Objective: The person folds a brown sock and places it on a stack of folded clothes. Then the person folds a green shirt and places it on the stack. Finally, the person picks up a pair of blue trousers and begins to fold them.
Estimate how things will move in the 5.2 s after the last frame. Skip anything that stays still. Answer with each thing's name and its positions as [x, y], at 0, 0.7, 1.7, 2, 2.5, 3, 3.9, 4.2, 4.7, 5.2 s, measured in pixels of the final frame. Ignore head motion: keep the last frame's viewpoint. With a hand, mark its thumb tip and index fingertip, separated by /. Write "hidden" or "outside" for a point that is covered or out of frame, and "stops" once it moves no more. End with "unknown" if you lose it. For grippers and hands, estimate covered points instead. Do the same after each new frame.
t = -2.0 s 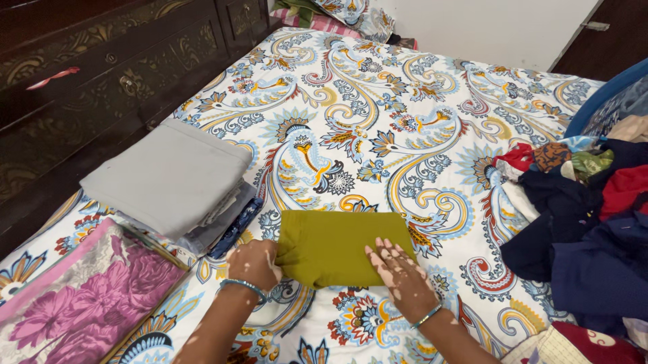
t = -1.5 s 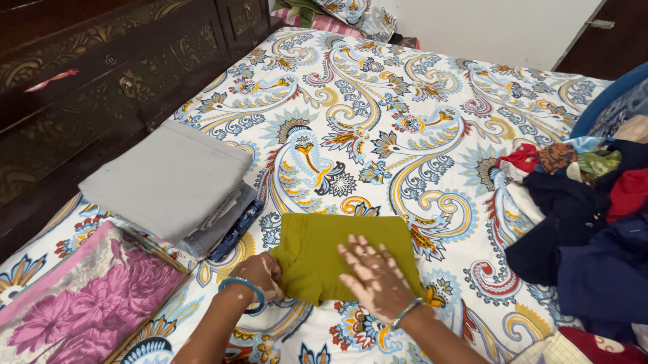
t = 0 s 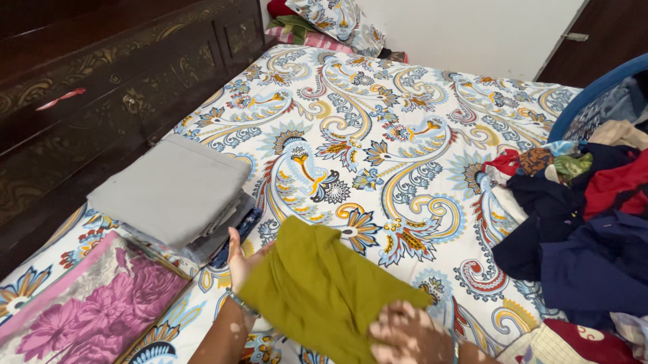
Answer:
olive green shirt: [329, 291] [340, 298] [341, 302] [339, 303] [339, 300] [338, 298] [349, 298] [345, 304] stops
left hand: [233, 229]/[282, 235] [258, 243]/[251, 232] [228, 248]/[231, 237] [251, 265]/[259, 239] [220, 234]/[226, 227] [227, 242]/[221, 245] [347, 297]/[334, 288] [320, 262]/[318, 246] [343, 312]/[332, 257] [341, 314]/[333, 262]
right hand: [385, 354]/[375, 341] [415, 323]/[398, 313] [328, 305]/[323, 291] [313, 262]/[322, 251] [312, 284]/[309, 285] [311, 292]/[313, 256] [361, 247]/[354, 252] [353, 284]/[358, 274] [352, 288]/[361, 286] [339, 301]/[348, 264]

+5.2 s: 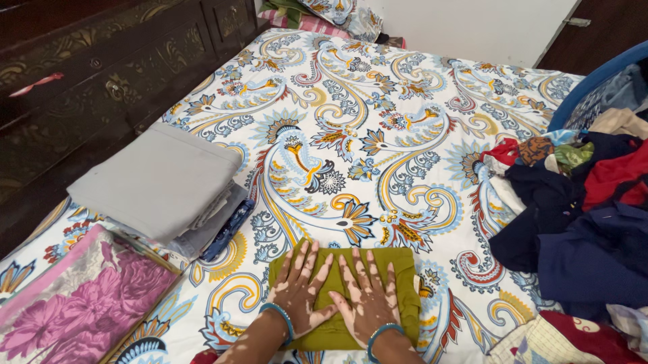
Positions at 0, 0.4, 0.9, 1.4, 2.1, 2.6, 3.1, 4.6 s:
olive green shirt: [342, 296] [342, 296] [340, 288] [338, 292] [280, 232] [158, 142] [180, 179] [161, 175]
left hand: [335, 306]/[327, 254] [334, 285]/[320, 240] [307, 277]/[296, 279] [302, 292]/[301, 294] [213, 235]/[186, 214] [7, 112]/outside [114, 137]/[108, 121] [289, 225]/[279, 202]
right hand: [333, 294]/[343, 256] [351, 287]/[354, 259] [403, 278]/[417, 287] [398, 300]/[391, 296] [337, 235]/[335, 218] [180, 162]/[202, 145] [182, 194]/[208, 178] [357, 218]/[349, 202]

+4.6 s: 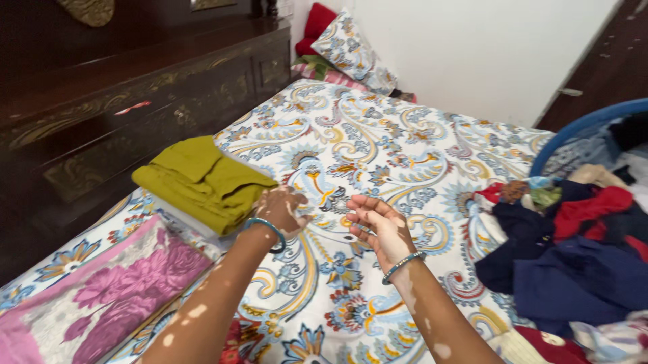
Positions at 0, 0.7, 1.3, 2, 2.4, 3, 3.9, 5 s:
navy blue trousers: [579, 283] [579, 283] [579, 283] [575, 295] [573, 297] [514, 278] [455, 258] [436, 179]
left hand: [311, 220]/[304, 203] [474, 262]/[470, 248] [523, 305]/[517, 297] [514, 290]/[514, 287] [508, 282]/[491, 246] [430, 268]/[418, 247] [448, 150]/[442, 156] [457, 43]/[430, 62]
right hand: [362, 211]/[357, 201] [507, 258]/[501, 248] [585, 297]/[592, 281] [586, 299]/[601, 278] [581, 237]/[600, 238] [571, 173]/[564, 192] [497, 182]/[574, 149] [555, 94]/[583, 50]

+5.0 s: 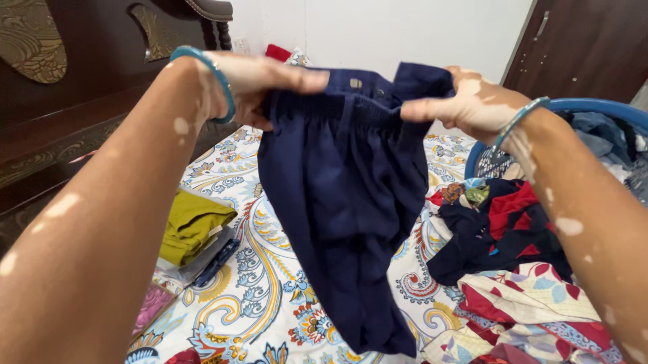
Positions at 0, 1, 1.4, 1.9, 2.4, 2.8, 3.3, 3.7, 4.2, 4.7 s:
navy blue trousers: [346, 192] [348, 210] [337, 272] [336, 271] [337, 269] [338, 275] [338, 272] stops
left hand: [321, 87]/[318, 100] [297, 225]/[305, 200] [283, 324]/[290, 322] [310, 338]/[308, 305] [301, 333]/[289, 307] [301, 358]/[302, 336] [331, 340]/[334, 336] [327, 311]/[323, 321] [340, 327]/[340, 333] [336, 334]/[341, 331]
right hand: [410, 118]/[433, 84] [402, 223]/[396, 208] [382, 339]/[377, 329] [378, 353]/[398, 319] [381, 326]/[399, 302] [381, 362]/[376, 347] [365, 352]/[360, 338] [357, 343]/[351, 338] [352, 337]/[351, 328] [351, 336]/[353, 329]

